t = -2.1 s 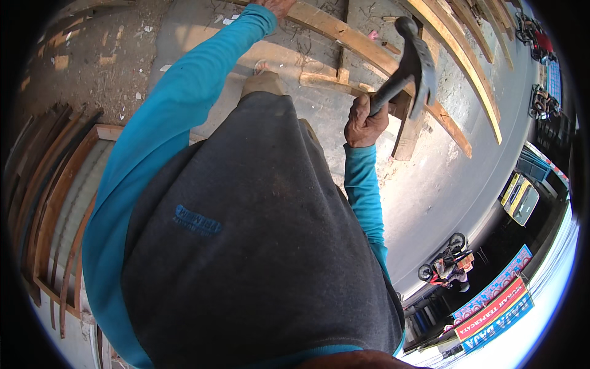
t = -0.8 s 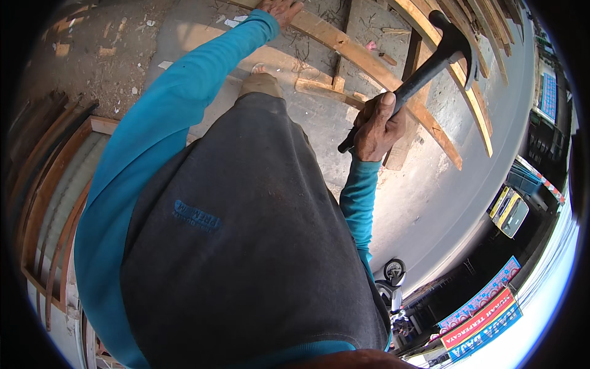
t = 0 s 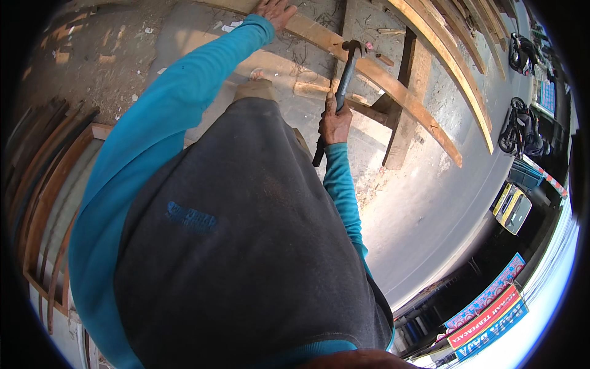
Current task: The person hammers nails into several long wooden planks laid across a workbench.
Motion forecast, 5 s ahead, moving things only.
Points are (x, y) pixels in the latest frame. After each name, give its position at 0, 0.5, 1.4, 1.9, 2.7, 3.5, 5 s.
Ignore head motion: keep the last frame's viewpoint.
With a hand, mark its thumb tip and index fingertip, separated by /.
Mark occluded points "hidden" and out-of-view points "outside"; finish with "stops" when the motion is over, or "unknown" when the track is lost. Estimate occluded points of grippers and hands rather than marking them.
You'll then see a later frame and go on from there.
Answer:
claw hammer: (344, 85) (378, 91) (345, 80) (349, 81) (343, 90) (305, 59) outside
long wooden plank: (293, 22) (293, 25) (295, 25) (291, 26) (215, 2) outside outside
left hand: (279, 17)/(289, 8) (279, 33)/(290, 10) (278, 31)/(293, 8) (276, 29)/(291, 12) (280, 40)/(292, 12) (145, 4)/outside outside
right hand: (333, 97)/(330, 111) (367, 96)/(353, 107) (333, 94)/(333, 106) (345, 94)/(349, 105) (331, 97)/(330, 109) (287, 60)/(285, 77) outside

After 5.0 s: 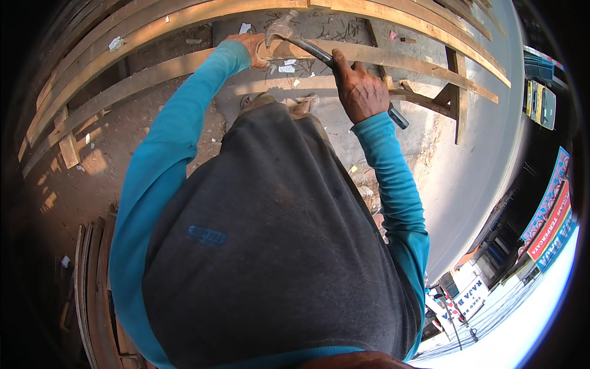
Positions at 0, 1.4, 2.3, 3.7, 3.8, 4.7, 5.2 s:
claw hammer: (321, 55) (360, 69) (439, 128) (393, 82) (412, 97) (345, 86) (346, 78)
long wooden plank: (272, 49) (266, 50) (266, 49) (267, 51) (267, 51) (266, 56) (261, 56)
left hand: (266, 66)/(261, 40) (263, 66)/(264, 39) (260, 65)/(264, 39) (259, 66)/(263, 46) (259, 67)/(263, 47) (262, 71)/(266, 51) (259, 79)/(265, 60)
right hand: (339, 76)/(340, 61) (341, 95)/(347, 96) (388, 110)/(377, 107) (363, 89)/(353, 103) (382, 91)/(367, 103) (325, 96)/(325, 110) (323, 94)/(323, 104)

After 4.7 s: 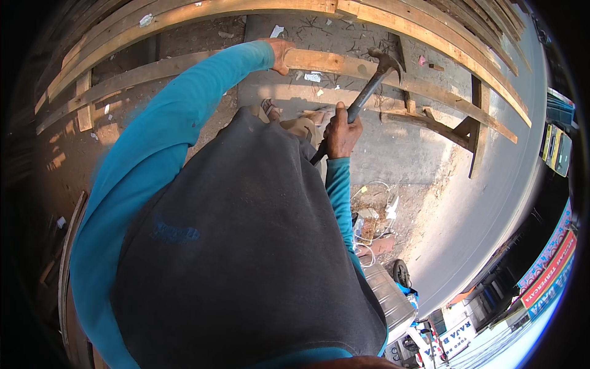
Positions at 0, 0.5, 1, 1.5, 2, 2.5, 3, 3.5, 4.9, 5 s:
claw hammer: (362, 97) (365, 89) (342, 90) (344, 96) (326, 97) (238, 140) (220, 181) hidden (149, 166) (138, 160)
long wooden plank: (290, 58) (286, 58) (234, 56) (221, 58) (244, 63) (232, 66) (205, 68) (171, 80) (144, 85) (149, 83)
left hand: (283, 71)/(291, 52) (279, 79)/(289, 61) (283, 70)/(300, 42) (218, 151)/(206, 142) (142, 87)/(133, 65) (133, 95)/(127, 81) (141, 95)/(134, 78) (101, 121)/(89, 110) (88, 112)/(85, 99) (94, 116)/(90, 98)
right hand: (341, 104)/(339, 118) (339, 101)/(338, 112) (325, 110)/(328, 117) (328, 113)/(332, 120) (313, 112)/(319, 117) (218, 156)/(231, 160) (204, 189)/(212, 193) (192, 194)/(201, 198) (140, 178)/(150, 185) (130, 171)/(139, 177)

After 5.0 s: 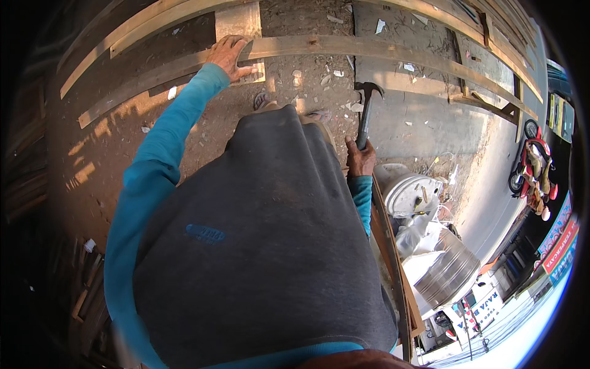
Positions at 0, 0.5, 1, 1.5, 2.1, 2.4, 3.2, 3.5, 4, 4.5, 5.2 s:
claw hammer: (364, 125) (333, 80) (343, 79) (337, 78) (338, 80) (400, 78) (362, 72) (440, 80) (389, 63) (346, 70) (332, 79)
long wooden plank: (339, 45) (322, 45) (326, 45) (323, 43) (327, 45) (328, 45) (328, 45) (326, 45) (325, 45) (325, 43) (300, 46)
left hand: (252, 66)/(245, 39) (260, 59)/(253, 37) stops
right hand: (349, 139)/(354, 146) (316, 92)/(322, 102) (328, 96)/(337, 103) (322, 98)/(330, 107) (319, 97)/(321, 106) (375, 82)/(369, 97) (337, 86)/(342, 92) (409, 74)/(398, 84) (353, 79)/(352, 89) (325, 88)/(328, 100) (319, 95)/(329, 101)

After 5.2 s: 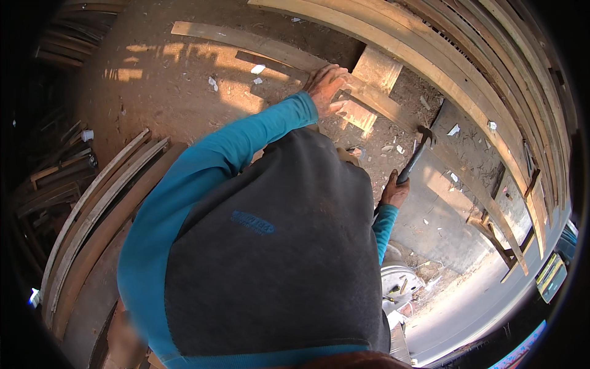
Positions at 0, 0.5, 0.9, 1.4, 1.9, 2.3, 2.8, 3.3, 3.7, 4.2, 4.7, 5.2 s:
claw hammer: (411, 164) (408, 163) (408, 162) (367, 84) outside (168, 0) (164, 5) (171, 10) outside outside outside outside
long wooden plank: (406, 122) (360, 89) (363, 93) (325, 71) (247, 46) (231, 34) (235, 32) (226, 32) (234, 31) (223, 30) (236, 29) (234, 35)
left hand: (343, 103)/(350, 80) (239, 56)/(234, 29) (239, 47)/(232, 27) (203, 23)/(199, 38) (221, 29)/(218, 33) (222, 26)/(222, 34) (229, 24)/(229, 36) (224, 24)/(223, 29) (231, 24)/(230, 28) (221, 21)/(221, 25) (232, 21)/(230, 37) (228, 34)/(231, 37)
right hand: (395, 170)/(397, 179) (394, 157)/(385, 169) (392, 157)/(385, 166) (348, 93)/(351, 100) (186, 9)/(198, 7) (166, 4)/outside (161, 3)/outside (168, 4)/(173, 1) outside outside (132, 2)/outside outside

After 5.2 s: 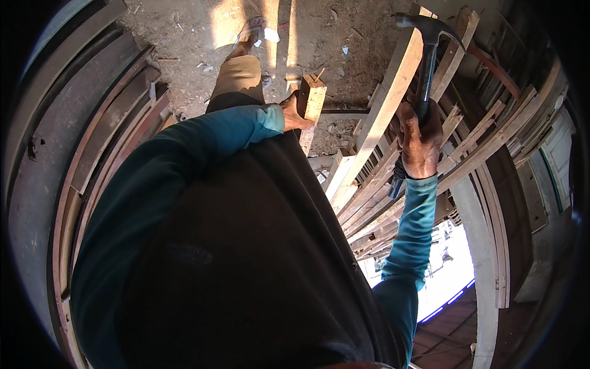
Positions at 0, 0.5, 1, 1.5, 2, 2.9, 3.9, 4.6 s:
claw hammer: (425, 83) (400, 94) (489, 100) (493, 111) (471, 104) (308, 240) (276, 226) (293, 233)
long wooden plank: (307, 134) (303, 139) (303, 140) (303, 141) (302, 142) (285, 201) (280, 192) (277, 190)
left hand: (308, 124)/(306, 95) (305, 132)/(303, 125) (303, 127)/(313, 115) (304, 130)/(314, 111) (304, 132)/(312, 115) (306, 87)/(309, 75) (342, 42)/(327, 35) (323, 31)/(317, 26)
right hand: (406, 104)/(408, 105) (385, 116)/(392, 111) (448, 98)/(444, 99) (478, 94)/(469, 101) (444, 101)/(436, 104) (314, 245)/(318, 228) (279, 224)/(278, 220) (301, 233)/(295, 223)

